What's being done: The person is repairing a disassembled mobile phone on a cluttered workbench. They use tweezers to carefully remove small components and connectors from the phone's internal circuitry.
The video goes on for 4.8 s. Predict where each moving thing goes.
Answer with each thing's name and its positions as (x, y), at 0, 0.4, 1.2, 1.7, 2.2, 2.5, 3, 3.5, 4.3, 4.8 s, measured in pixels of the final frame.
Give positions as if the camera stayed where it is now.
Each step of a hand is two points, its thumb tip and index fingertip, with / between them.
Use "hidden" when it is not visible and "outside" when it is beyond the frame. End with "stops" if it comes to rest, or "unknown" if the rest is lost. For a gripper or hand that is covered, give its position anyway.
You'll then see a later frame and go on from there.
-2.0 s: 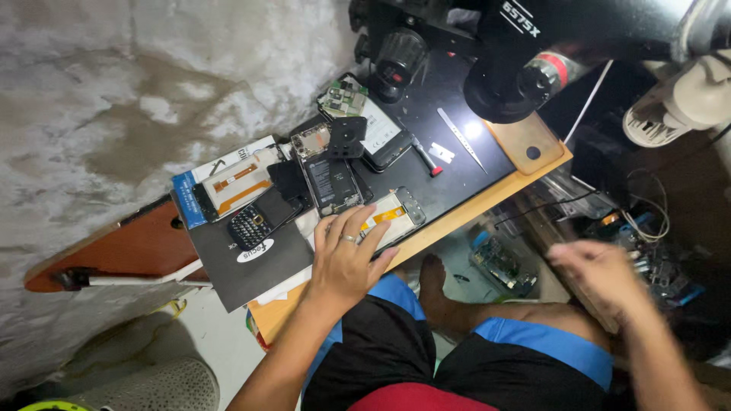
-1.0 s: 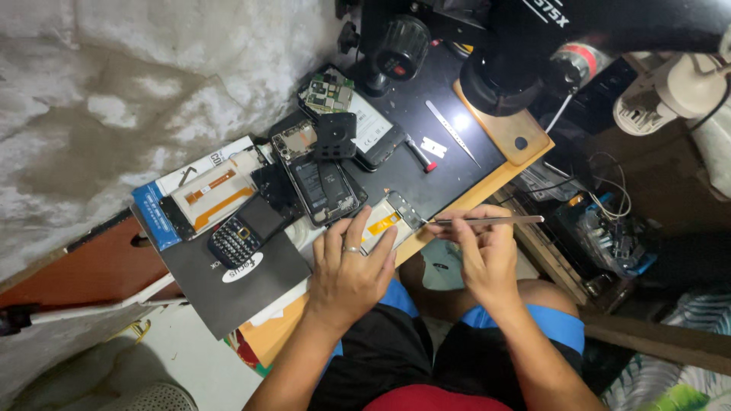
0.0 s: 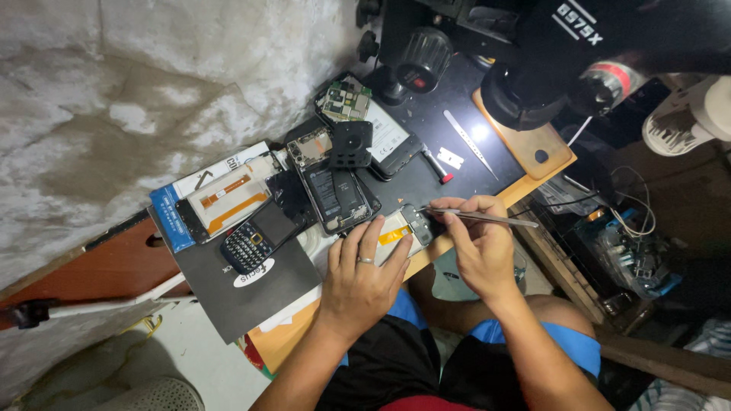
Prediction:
metal tweezers with curved tip: (480, 216) (486, 226) (471, 229) (470, 216) (468, 237) (458, 258) (475, 250) (482, 245) (479, 230) (457, 266)
right hand: (450, 217)/(463, 207) (455, 231)/(468, 222) (437, 230)/(441, 223) (436, 221)/(441, 216) (433, 235)/(436, 230) (425, 247)/(433, 238) (437, 243)/(441, 237) (444, 240)/(449, 236) (443, 229)/(445, 226) (425, 249)/(435, 244)

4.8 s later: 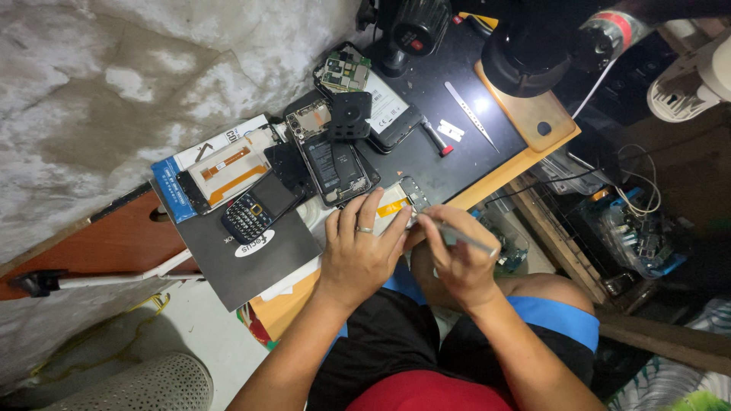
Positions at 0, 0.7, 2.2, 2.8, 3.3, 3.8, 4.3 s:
metal tweezers with curved tip: (455, 233) (492, 211) (493, 202) (489, 203) (486, 191) (479, 182) (462, 178)
right hand: (423, 217)/(433, 211) (462, 210)/(461, 207) (463, 197)/(460, 190) (453, 194)/(454, 190) (455, 186)/(453, 189) (447, 174)/(446, 177) (429, 174)/(428, 171)

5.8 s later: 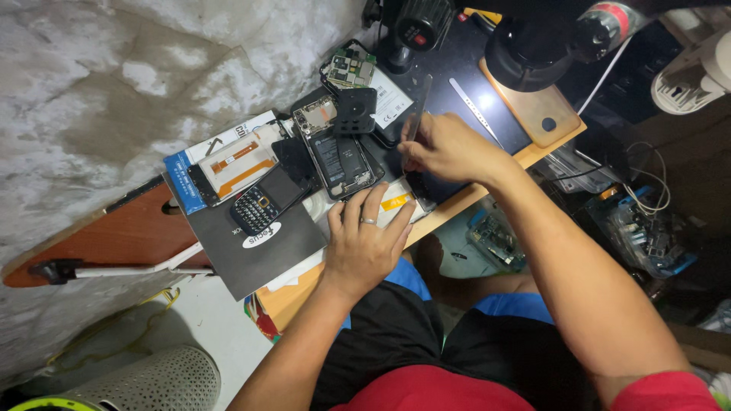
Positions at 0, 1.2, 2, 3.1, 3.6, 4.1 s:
metal tweezers with curved tip: (416, 121) (439, 134) (445, 148) (454, 162) (468, 158) (470, 158)
opened phone with orange flex cable: (382, 208) (387, 216) (390, 226) stops
left hand: (408, 227)/(411, 203) (412, 238)/(419, 213) (428, 254)/(425, 213) stops
right hand: (401, 145)/(410, 148) (408, 152)/(415, 160) (412, 165)/(418, 174) (427, 160)/(430, 168) (433, 162)/(435, 165) (433, 162)/(435, 165)

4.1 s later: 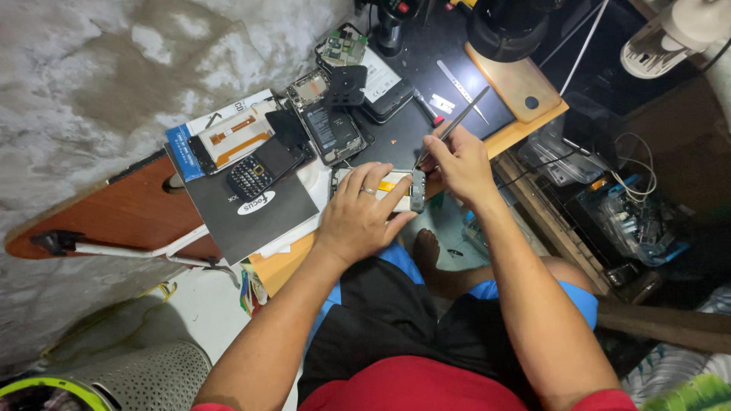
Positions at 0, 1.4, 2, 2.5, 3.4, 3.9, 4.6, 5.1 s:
metal tweezers with curved tip: (453, 124) (478, 163) (462, 176) (471, 171) (531, 159) (429, 200) (444, 150) (455, 150)
small dark phone speaker cover: (418, 191) (418, 191) (418, 191) (418, 191) (418, 191) (408, 200) (432, 145) (414, 133)
left hand: (412, 215)/(410, 178) (412, 215)/(408, 177) (412, 213)/(403, 168) (413, 213)/(403, 167) (412, 214)/(396, 166) (405, 210)/(400, 164) (410, 214)/(394, 170) (410, 212)/(400, 178)
right hand: (419, 128)/(421, 133) (446, 148)/(442, 148) (431, 163)/(430, 154) (441, 156)/(436, 148) (499, 156)/(477, 163) (406, 204)/(416, 196) (425, 160)/(441, 147) (443, 161)/(443, 154)

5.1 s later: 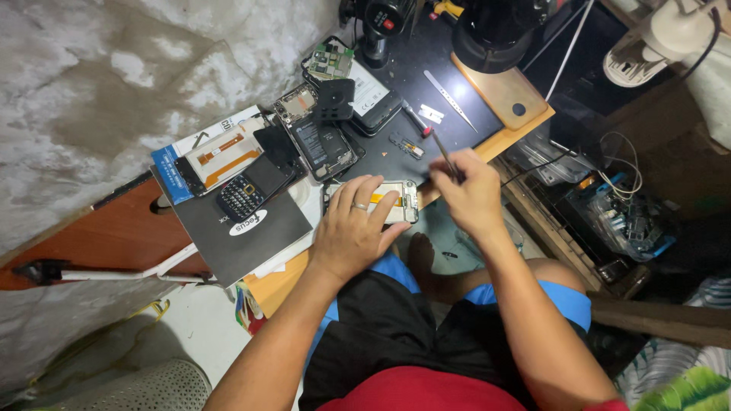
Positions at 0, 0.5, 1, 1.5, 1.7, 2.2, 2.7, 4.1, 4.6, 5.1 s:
metal tweezers with curved tip: (448, 161) (435, 183) (421, 175) (431, 167) (433, 164) (441, 187) (429, 173) (468, 191) (467, 194) (463, 202)
right hand: (436, 172)/(435, 166) (421, 197)/(420, 189) (414, 193)/(411, 184) (414, 181)/(409, 188) (419, 179)/(411, 187) (425, 196)/(415, 188) (415, 187)/(407, 186) (444, 186)/(443, 178) (445, 189)/(446, 181) (441, 192)/(440, 186)

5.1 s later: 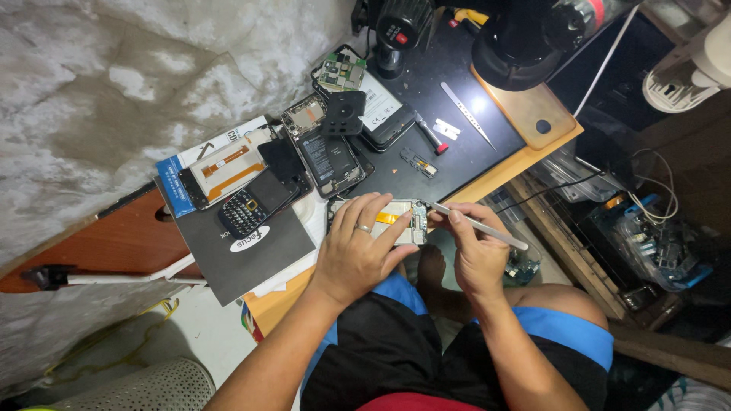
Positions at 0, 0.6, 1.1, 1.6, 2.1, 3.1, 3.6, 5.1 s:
metal tweezers with curved tip: (479, 226) (472, 222) (467, 213) (495, 218) (484, 233) (484, 261) (465, 288) (465, 290)
right hand: (455, 215)/(454, 208) (456, 212)/(456, 208) (451, 206)/(450, 200) (475, 207)/(473, 201) (458, 219)/(455, 209) (451, 244)/(451, 232) (436, 263)/(434, 251) (435, 263)/(433, 250)

